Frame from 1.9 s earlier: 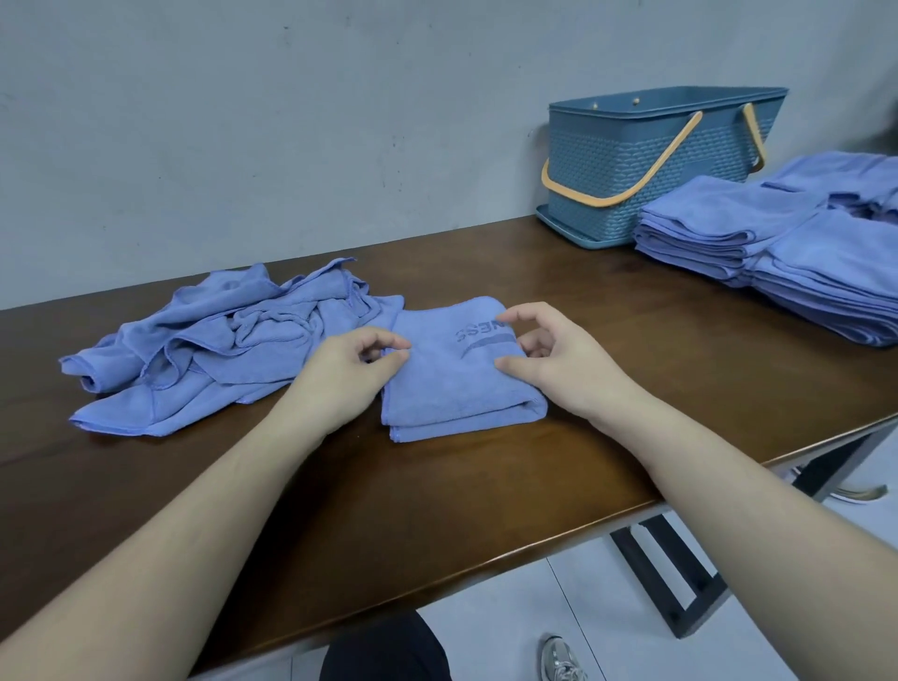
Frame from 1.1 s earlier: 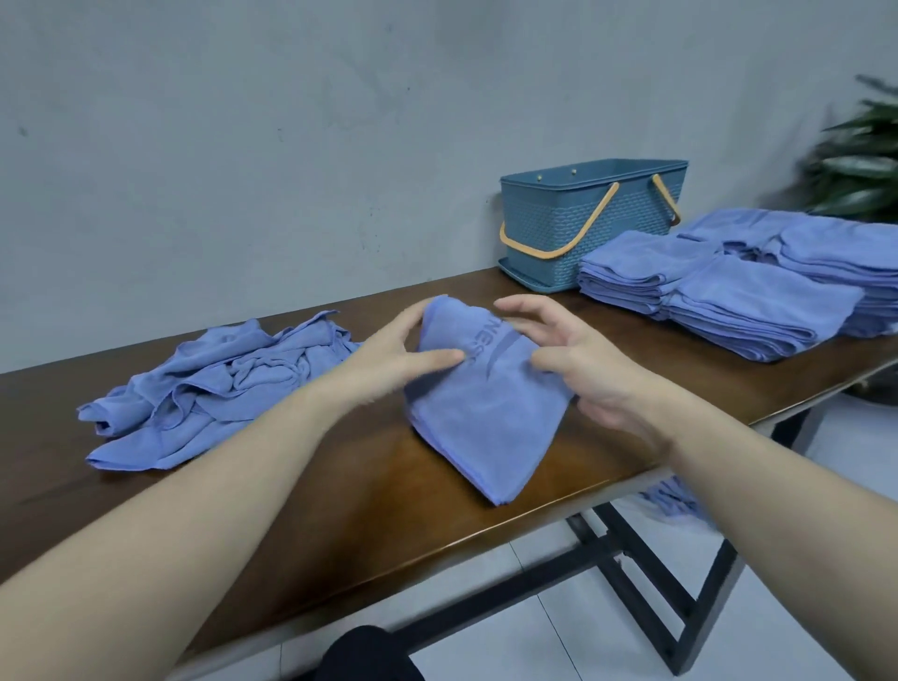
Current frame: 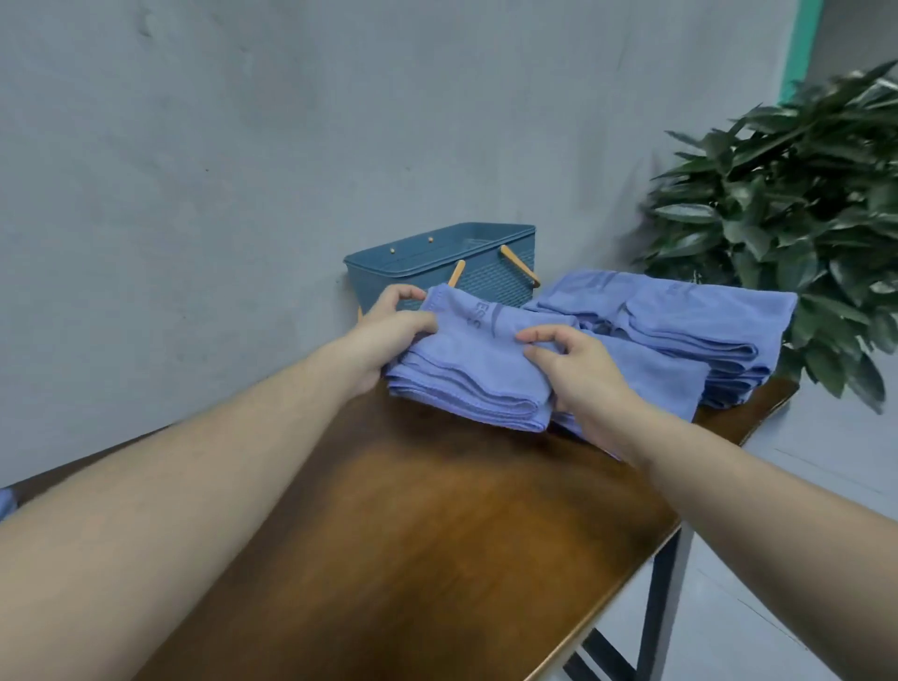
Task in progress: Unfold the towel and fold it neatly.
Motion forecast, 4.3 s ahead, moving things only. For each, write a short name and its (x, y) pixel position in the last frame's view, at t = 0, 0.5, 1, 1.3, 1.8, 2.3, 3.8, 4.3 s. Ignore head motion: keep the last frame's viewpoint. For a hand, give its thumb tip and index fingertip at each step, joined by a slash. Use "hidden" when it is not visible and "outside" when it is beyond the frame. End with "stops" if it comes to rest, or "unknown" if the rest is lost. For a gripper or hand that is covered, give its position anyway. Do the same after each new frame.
blue towel with printed logo: (480, 351) (518, 326) (515, 315) stops
blue towel: (57, 547) (57, 547) (57, 547) (57, 547) (57, 547) (148, 540) (252, 511) (265, 505)
left hand: (438, 331)/(430, 302) (478, 320)/(493, 323) (468, 354)/(474, 348) (415, 415)/(421, 396) (150, 610)/(172, 578) outside outside (18, 632)/outside
right hand: (529, 349)/(515, 340) (543, 329)/(544, 310) (543, 335)/(558, 336) (468, 392)/(458, 376) (253, 538)/(237, 518) (100, 589)/(73, 561) (182, 525)/(167, 523) (88, 503)/(85, 517)

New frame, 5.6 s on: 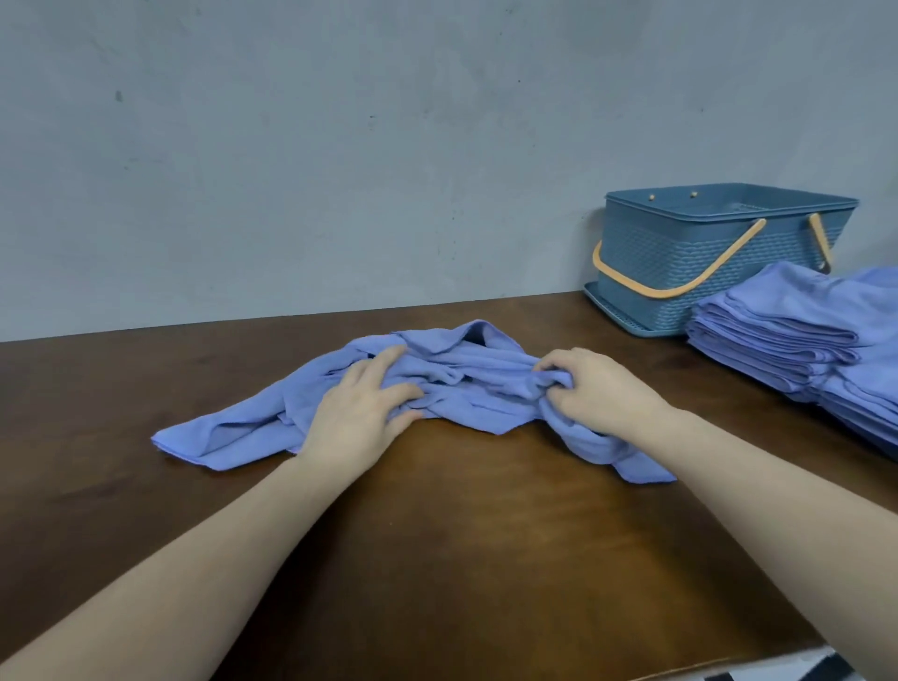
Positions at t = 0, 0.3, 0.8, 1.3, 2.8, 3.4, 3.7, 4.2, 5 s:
blue towel: (519, 389) (546, 410) (549, 414) (572, 447) (571, 426) (568, 411) (570, 401) (586, 403) (595, 411)
crumpled blue towel: (288, 407) (281, 391) (277, 385) (295, 372) stops
left hand: (417, 408)/(418, 399) (418, 372)/(414, 368) (457, 367)/(444, 328) (476, 370)/(470, 361) (484, 338)/(483, 357) (498, 339)/(485, 337) (506, 323)/(502, 338) (584, 483)/(582, 453) (624, 445)/(631, 444)
right hand: (555, 390)/(533, 383) (499, 374)/(547, 405) (507, 378)/(503, 362) (520, 376)/(528, 345) (597, 300)/(587, 304) (546, 357)/(541, 349) (569, 358)/(562, 352) (658, 478)/(650, 441) (726, 439)/(728, 409)

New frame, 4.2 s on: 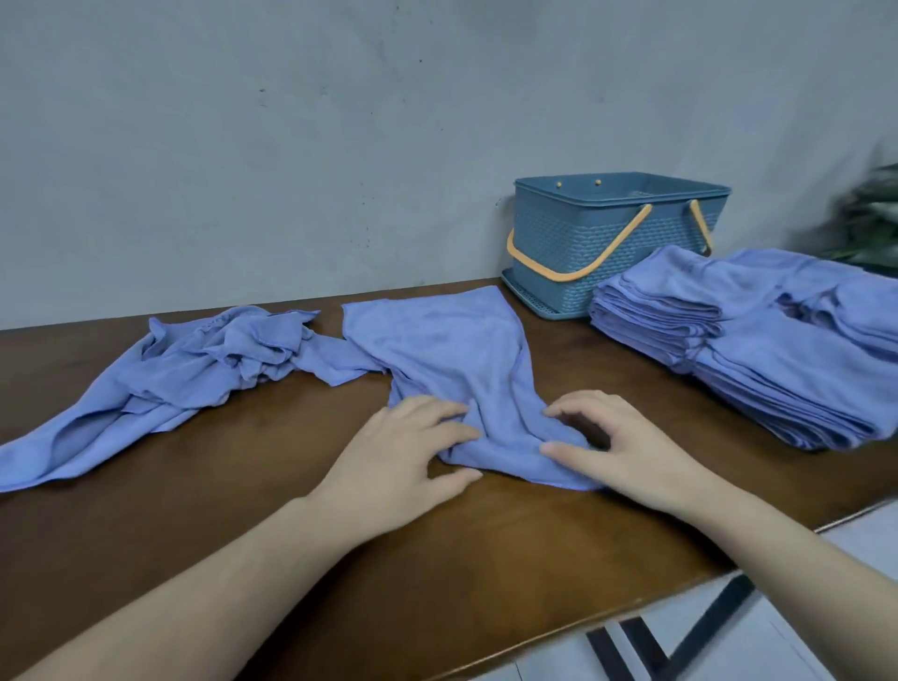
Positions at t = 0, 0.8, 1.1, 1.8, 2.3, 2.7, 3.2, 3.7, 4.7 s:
blue towel: (470, 386) (476, 386) (493, 379) (496, 375) (510, 382) (501, 408) (515, 414) (540, 422) (522, 475)
left hand: (476, 466)/(478, 436) (513, 425)/(518, 424) (569, 460)/(572, 446) (530, 431)/(529, 404) (490, 361)/(489, 366) (490, 386)/(489, 397) (508, 430)/(547, 436) (516, 448)/(516, 467) (336, 477)/(362, 435)
right hand: (544, 454)/(542, 420) (605, 413)/(609, 384) (629, 402)/(626, 384) (650, 401)/(640, 387) (684, 394)/(677, 392) (642, 473)/(633, 446) (676, 388)/(676, 402) (708, 382)/(712, 394) (744, 438)/(771, 440)

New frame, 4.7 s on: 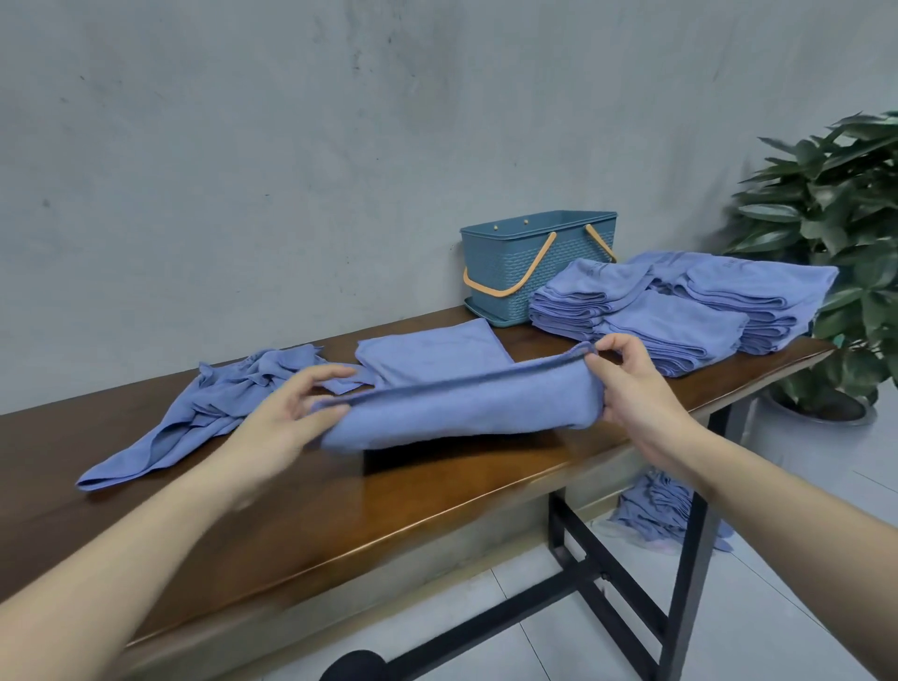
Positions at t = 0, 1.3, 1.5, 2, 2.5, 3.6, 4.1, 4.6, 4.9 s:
blue towel: (456, 390) (466, 429) (465, 431) (469, 413) (459, 400) (463, 415) (451, 414) (448, 388) (442, 392)
left hand: (348, 404)/(360, 372) (350, 416)/(364, 415) (348, 401)/(360, 396) (343, 369)/(356, 359) (356, 338)/(373, 329) (370, 370)/(375, 349) (381, 371)/(374, 352) (380, 419)/(386, 401) (362, 457)/(377, 432)
right hand: (590, 356)/(598, 351) (572, 369)/(570, 355) (572, 357)/(567, 340) (543, 325)/(548, 316) (513, 309)/(493, 314) (520, 337)/(503, 339) (504, 340)/(498, 333) (534, 388)/(521, 378) (561, 402)/(548, 397)

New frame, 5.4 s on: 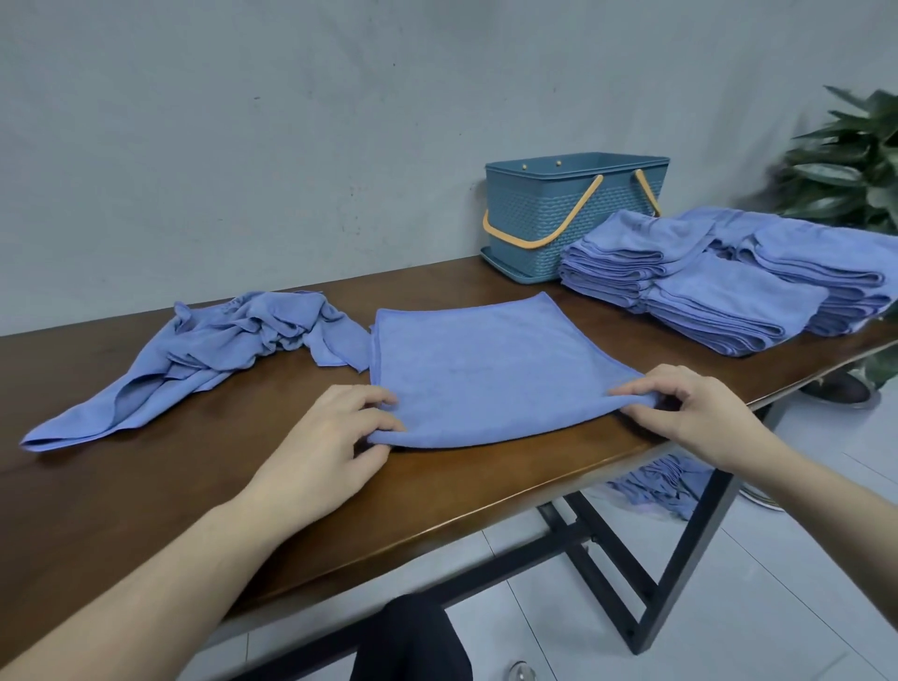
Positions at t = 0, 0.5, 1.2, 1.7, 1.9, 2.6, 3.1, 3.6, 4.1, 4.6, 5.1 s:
blue towel: (491, 372) (504, 376) (495, 405) (491, 381) (488, 360) (479, 382) (481, 387) (492, 379) (490, 378) (449, 384) (406, 362)
left hand: (381, 445)/(402, 436) (393, 419)/(395, 423) (360, 401)/(388, 385) (382, 381)/(386, 309) (382, 346)/(387, 287) (379, 354)/(380, 316) (371, 372)/(386, 343) (431, 396)/(448, 392) (427, 389)/(442, 389) (392, 323)/(403, 311) (391, 351)/(389, 312)
right hand: (625, 415)/(610, 395) (647, 425)/(650, 408) (646, 434)/(621, 420) (611, 358)/(596, 329) (598, 327)/(583, 297) (584, 343)/(563, 336) (590, 355)/(568, 345) (612, 426)/(585, 373) (615, 376)/(590, 365) (494, 355)/(486, 315) (403, 403)/(362, 384)

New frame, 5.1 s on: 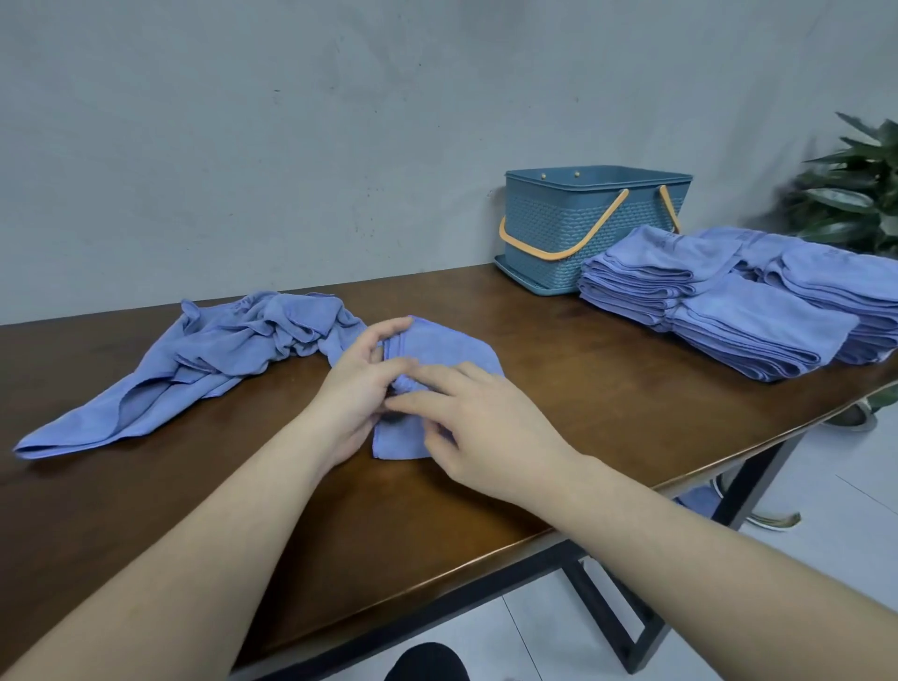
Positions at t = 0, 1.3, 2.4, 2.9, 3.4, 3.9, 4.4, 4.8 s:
blue towel: (438, 376) (461, 411) (519, 378) (634, 297) (771, 295) (781, 311) stops
left hand: (420, 364)/(418, 322) (418, 379)/(396, 343) (504, 321)/(501, 276) (610, 244)/(621, 202) (737, 266)/(762, 251) (751, 306)/(745, 295) (609, 327)/(603, 311) (377, 380)/(375, 359)
right hand: (436, 421)/(391, 399) (526, 411)/(504, 410) (579, 357)/(560, 274) (686, 306)/(690, 260) (819, 316)/(817, 292) (810, 325)/(795, 318) (689, 328)/(673, 313) (476, 369)/(458, 345)

